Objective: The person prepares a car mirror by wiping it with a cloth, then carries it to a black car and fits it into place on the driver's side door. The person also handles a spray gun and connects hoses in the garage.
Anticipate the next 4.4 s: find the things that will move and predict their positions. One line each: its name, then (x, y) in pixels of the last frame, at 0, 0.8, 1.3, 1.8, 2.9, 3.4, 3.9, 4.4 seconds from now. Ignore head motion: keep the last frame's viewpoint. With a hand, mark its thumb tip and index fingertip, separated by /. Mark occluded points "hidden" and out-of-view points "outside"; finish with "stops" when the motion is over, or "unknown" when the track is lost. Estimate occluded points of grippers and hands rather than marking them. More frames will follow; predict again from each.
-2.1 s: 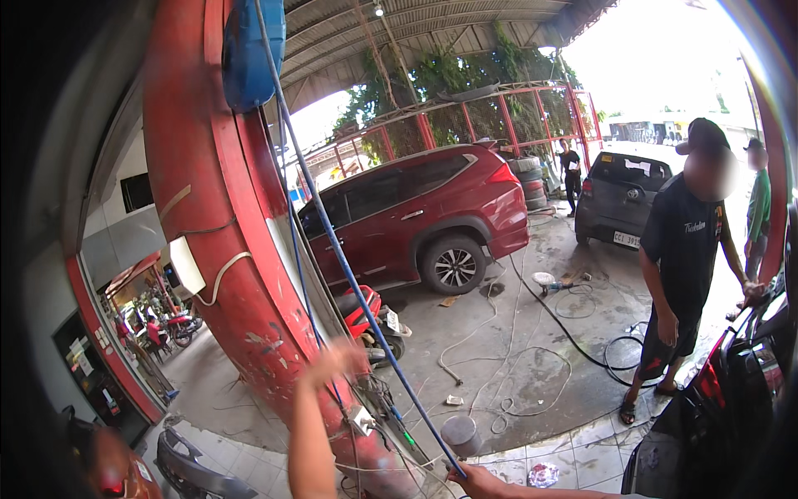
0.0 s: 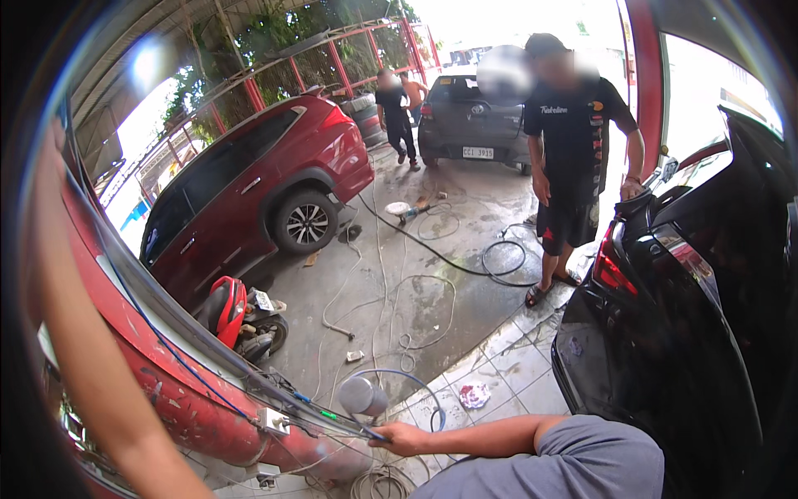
metal spray gun with cup: (367, 405) (370, 403) (382, 387) (401, 393) (378, 412) (377, 403) (409, 398) (392, 395)
blue air hose: (374, 430) (368, 433) (369, 415) (384, 412) (374, 444) (371, 431) (393, 415) (383, 424)
right hand: (369, 445)/(372, 440) (371, 442)/(370, 435) (368, 432)/(368, 426) (389, 426)/(390, 423) (385, 453)/(384, 444) (377, 441)/(375, 431) (394, 426)/(397, 421) (381, 440)/(382, 424)

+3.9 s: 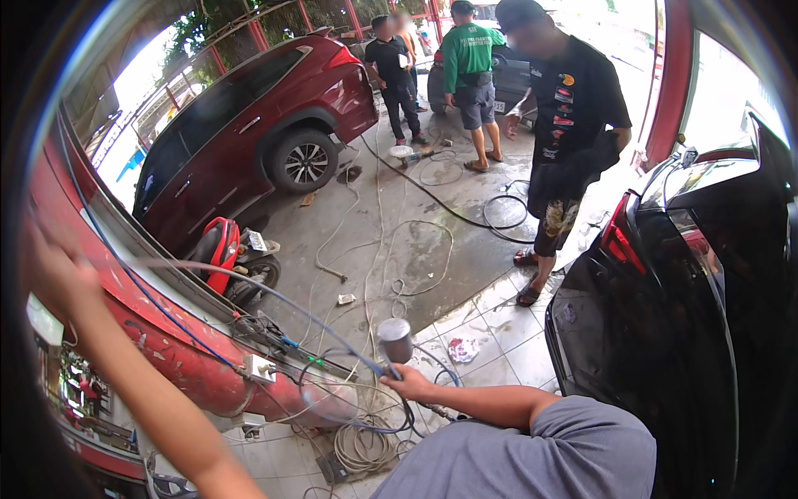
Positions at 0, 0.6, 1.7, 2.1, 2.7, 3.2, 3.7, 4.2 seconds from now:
metal spray gun with cup: (395, 351) (377, 348) (361, 349) (380, 350) (370, 355) (361, 363) (358, 363) (399, 362)
blue air hose: (378, 371) (367, 377) (352, 379) (364, 373) (366, 382) (358, 392) (325, 418) (388, 389)
left hand: (57, 260)/(65, 248) (397, 397)/(394, 386) unknown
right hand: (379, 380)/(381, 375) (364, 395)/(366, 378) (351, 396)/(352, 385) (366, 392)/(365, 381) (364, 405)/(359, 393) (361, 416)/(353, 400) (356, 411)/(349, 393) (387, 406)/(385, 391)

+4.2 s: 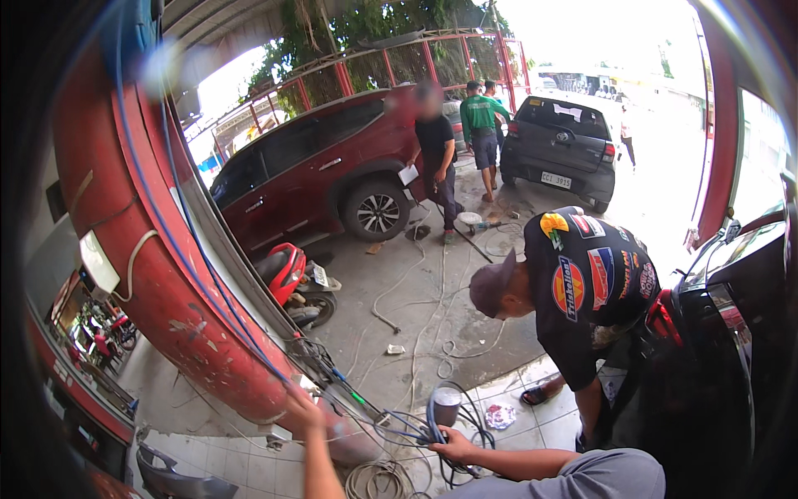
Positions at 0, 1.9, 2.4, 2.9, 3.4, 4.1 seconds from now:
metal spray gun with cup: (445, 412) (464, 404) (447, 390) (462, 396) (414, 409) (472, 370)
blue air hose: (430, 433) (439, 423) (422, 426) (436, 433) (418, 435) (446, 406)
left hand: (294, 390)/(292, 387) (267, 345)/(279, 355) (423, 444)/(422, 448) (395, 459)/(390, 454) (438, 472)/(422, 461) (448, 407)/(451, 407)
right hand: (424, 448)/(424, 436) (441, 432)/(444, 425) (429, 432)/(432, 417) (440, 435)/(447, 421) (409, 448)/(407, 429) (466, 388)/(464, 383)

